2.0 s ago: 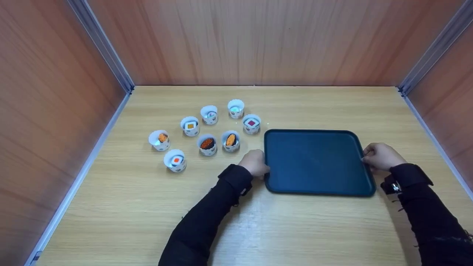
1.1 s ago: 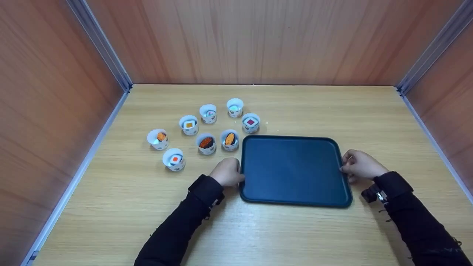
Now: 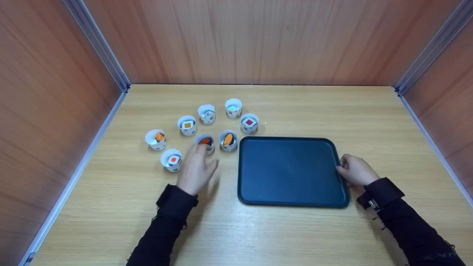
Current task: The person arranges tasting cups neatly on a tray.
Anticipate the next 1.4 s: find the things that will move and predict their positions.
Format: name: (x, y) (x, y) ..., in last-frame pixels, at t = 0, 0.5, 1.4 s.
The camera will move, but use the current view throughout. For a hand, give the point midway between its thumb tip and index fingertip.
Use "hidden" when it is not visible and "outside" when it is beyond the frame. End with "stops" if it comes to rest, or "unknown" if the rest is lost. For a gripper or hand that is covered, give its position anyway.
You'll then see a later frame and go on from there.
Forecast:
paper cup with orange-dot sushi roll: (171, 160) (171, 160) (180, 155)
left hand: (211, 155) (176, 151) (179, 152)

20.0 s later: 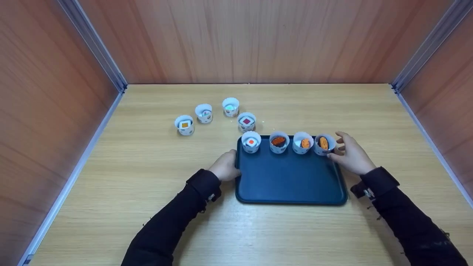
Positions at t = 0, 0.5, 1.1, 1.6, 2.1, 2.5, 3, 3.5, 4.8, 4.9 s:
paper cup with yellow-centred square sushi: (185, 125) (185, 125) (185, 125) (185, 125) (185, 125) (186, 125) (189, 131) (208, 138) (250, 178) (250, 177)
left hand: (237, 164) (236, 165) (233, 161) (205, 127) (187, 122) (184, 123) (188, 129) (208, 135) (251, 177) (250, 177)
right hand: (330, 144) (333, 162) stops

